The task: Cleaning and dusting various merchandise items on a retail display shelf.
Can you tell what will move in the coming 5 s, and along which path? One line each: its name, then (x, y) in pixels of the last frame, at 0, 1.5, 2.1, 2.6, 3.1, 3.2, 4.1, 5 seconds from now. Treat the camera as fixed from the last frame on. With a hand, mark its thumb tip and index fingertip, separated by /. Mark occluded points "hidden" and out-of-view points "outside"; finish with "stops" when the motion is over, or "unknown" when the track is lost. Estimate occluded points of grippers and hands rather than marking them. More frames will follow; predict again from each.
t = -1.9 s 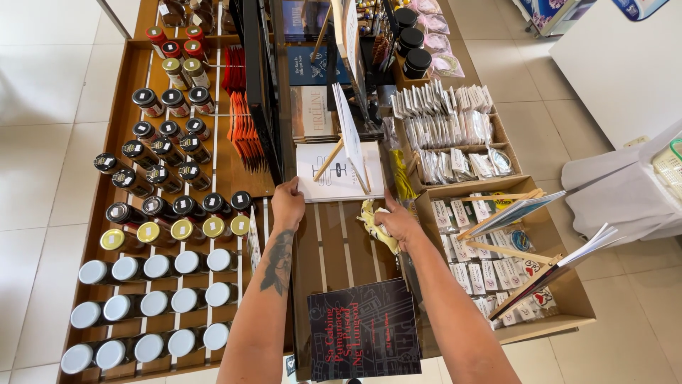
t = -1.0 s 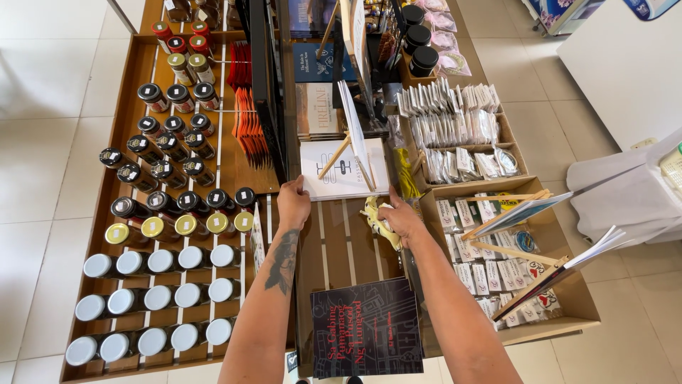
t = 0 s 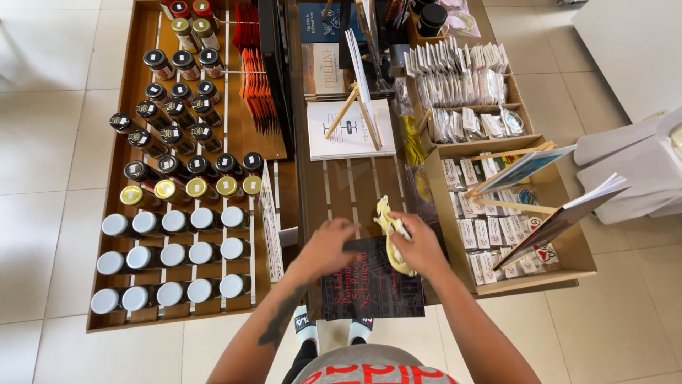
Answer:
yellow cleaning cloth: (392, 235) (391, 263) (387, 263) (387, 260) (351, 276) (345, 277) (419, 282) (422, 233)
black book with red title: (371, 278) (364, 301) (359, 303) (361, 302) (356, 297) (362, 293) (358, 241) (364, 201)
left hand: (358, 260)/(359, 225) (341, 299)/(313, 267) (333, 309)/(309, 289) (332, 311)/(314, 290) (317, 291)/(323, 272) (320, 287)/(328, 267) (309, 249)/(310, 234) (338, 214)/(322, 202)
right hand: (392, 233)/(390, 213) (389, 292)/(390, 267) (388, 294)/(388, 265) (385, 288)/(386, 261) (349, 309)/(348, 278) (347, 308)/(348, 276) (426, 252)/(400, 247) (412, 209)/(416, 199)

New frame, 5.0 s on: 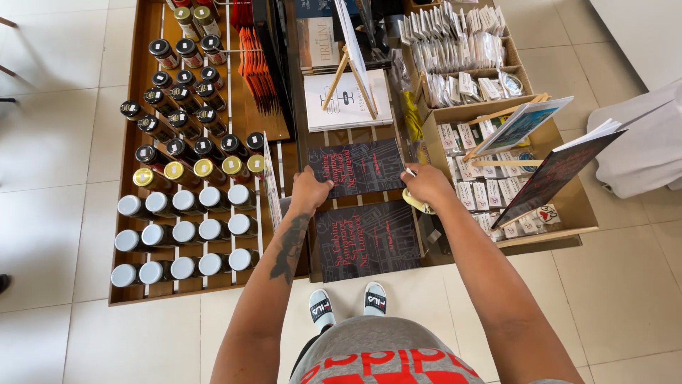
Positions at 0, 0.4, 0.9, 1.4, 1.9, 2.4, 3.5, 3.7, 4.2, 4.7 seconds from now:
yellow cleaning cloth: (415, 198) (405, 199) (399, 195) (399, 194) (399, 195) (394, 212) (359, 246) (352, 247) (343, 257) (360, 203)
left hand: (331, 183)/(316, 173) (330, 190)/(308, 170) (325, 189)/(311, 169) (325, 191)/(310, 169) (325, 190)/(311, 169) (338, 241)/(318, 203) (322, 231)/(322, 222) (321, 232)/(320, 218) (326, 237)/(336, 233) (316, 226)/(336, 219)
right hand: (403, 174)/(409, 166) (403, 188)/(402, 172) (395, 187)/(395, 169) (396, 184)/(395, 167) (396, 186)/(395, 167) (390, 207)/(398, 188) (355, 285)/(354, 255) (355, 293)/(348, 266) (351, 290)/(342, 264) (360, 215)/(362, 195)

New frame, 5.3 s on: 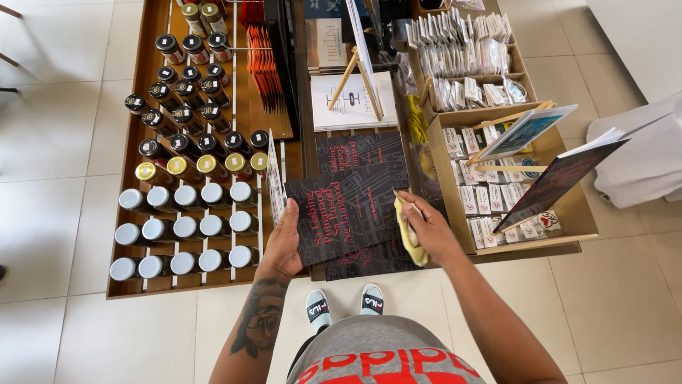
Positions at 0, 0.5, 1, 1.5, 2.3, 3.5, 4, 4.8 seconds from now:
yellow cleaning cloth: (409, 230) (427, 222) (422, 195) (424, 211) (422, 220) (379, 223) (389, 227) (387, 232)
black book with red title: (343, 213) (360, 191) (362, 167) stops
black book with red title: (373, 259) (373, 259) (373, 259) (373, 259) (373, 259) (373, 259) (373, 259) (359, 249)
left hand: (290, 201)/(313, 196) (322, 191)/(324, 180) (322, 172)/(322, 157) (315, 171)/(305, 155) (324, 197)/(315, 168) (335, 249)/(330, 215) (340, 292)/(349, 242) (317, 226)/(332, 238)
right hand: (405, 206)/(399, 195) (412, 201)/(411, 195) (405, 176)/(410, 169) (415, 196)/(415, 175) (413, 209)/(411, 186) (381, 241)/(372, 225) (396, 250)/(383, 231) (398, 269)/(387, 246)

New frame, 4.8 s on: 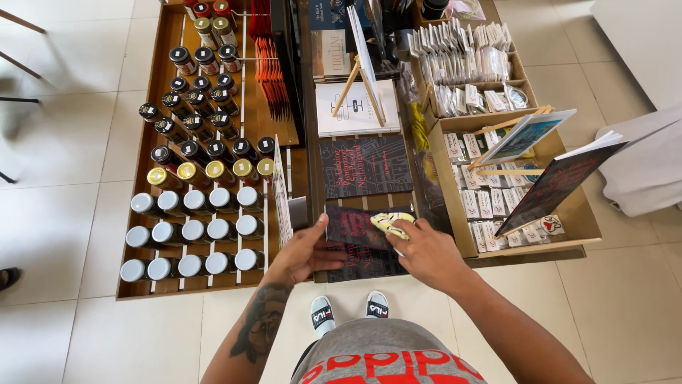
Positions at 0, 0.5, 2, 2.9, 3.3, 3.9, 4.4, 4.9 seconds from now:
yellow cleaning cloth: (391, 223) (340, 233) (418, 224) (417, 223) (417, 223) (404, 231) (397, 240) (402, 239)
black book with red title: (364, 237) (375, 228) (358, 157) (361, 152) (361, 151) (364, 157) stops
left hand: (323, 219)/(337, 232) (343, 242)/(345, 219) (334, 181)/(323, 171) (332, 195)/(317, 169) (332, 197)/(317, 173) (342, 236)/(335, 209) (341, 249)/(326, 220) (344, 235)/(338, 222)
right hand: (402, 259)/(391, 237) (347, 256)/(332, 231) (409, 218)/(411, 200) (408, 216)/(414, 184) (407, 217)/(415, 185) (398, 229)/(407, 206) (392, 246)/(404, 218) (396, 246)/(408, 219)

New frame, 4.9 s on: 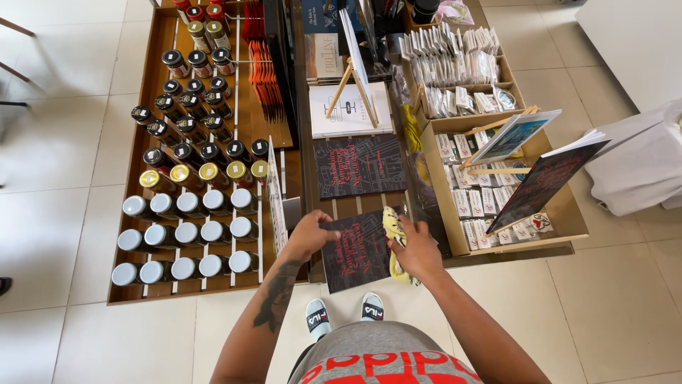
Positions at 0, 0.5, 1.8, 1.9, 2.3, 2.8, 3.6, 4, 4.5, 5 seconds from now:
yellow cleaning cloth: (395, 239) (350, 234) (419, 229) (418, 223) (418, 216) (421, 238) (412, 226) stops
black book with red title: (364, 249) (374, 229) (360, 187) (363, 185) (362, 163) stops
left hand: (338, 236)/(332, 224) (334, 222)/(341, 211) (316, 181)/(324, 183) (324, 191)/(327, 186) (329, 177)/(319, 169) (334, 195)/(317, 173) (326, 197)/(321, 174) (328, 199)/(321, 179) (324, 202)/(321, 178) (329, 199)/(320, 179)
right hand: (390, 245)/(401, 219) (360, 250)/(355, 228) (414, 200)/(412, 201) (416, 192)/(414, 195) (417, 197)/(420, 182) (415, 228)/(417, 196) (406, 218)/(414, 182) (406, 219)/(413, 183) (404, 220)/(413, 190) (403, 217)/(412, 190)

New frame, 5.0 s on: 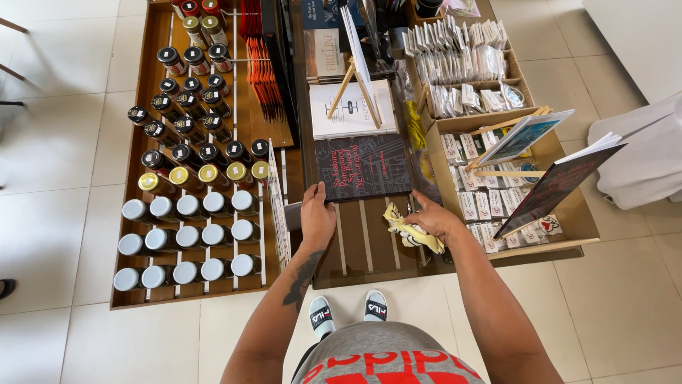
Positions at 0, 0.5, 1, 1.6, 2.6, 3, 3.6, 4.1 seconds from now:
yellow cleaning cloth: (411, 230) (411, 231) (412, 232) (386, 185) (385, 170) (373, 239) (531, 286) (570, 254)
left hand: (330, 203)/(321, 183) (326, 205)/(322, 182) (327, 204)/(322, 182) (336, 200)/(324, 187) (335, 201)/(323, 188) (332, 200)/(321, 187) (456, 201)/(460, 185) (512, 186)/(522, 163)
right hand: (405, 222)/(415, 194) (406, 224)/(415, 194) (406, 227)/(415, 197) (380, 183)/(389, 167) (385, 181)/(381, 165) (373, 231)/(364, 221) (527, 264)/(521, 267) (568, 235)/(569, 210)

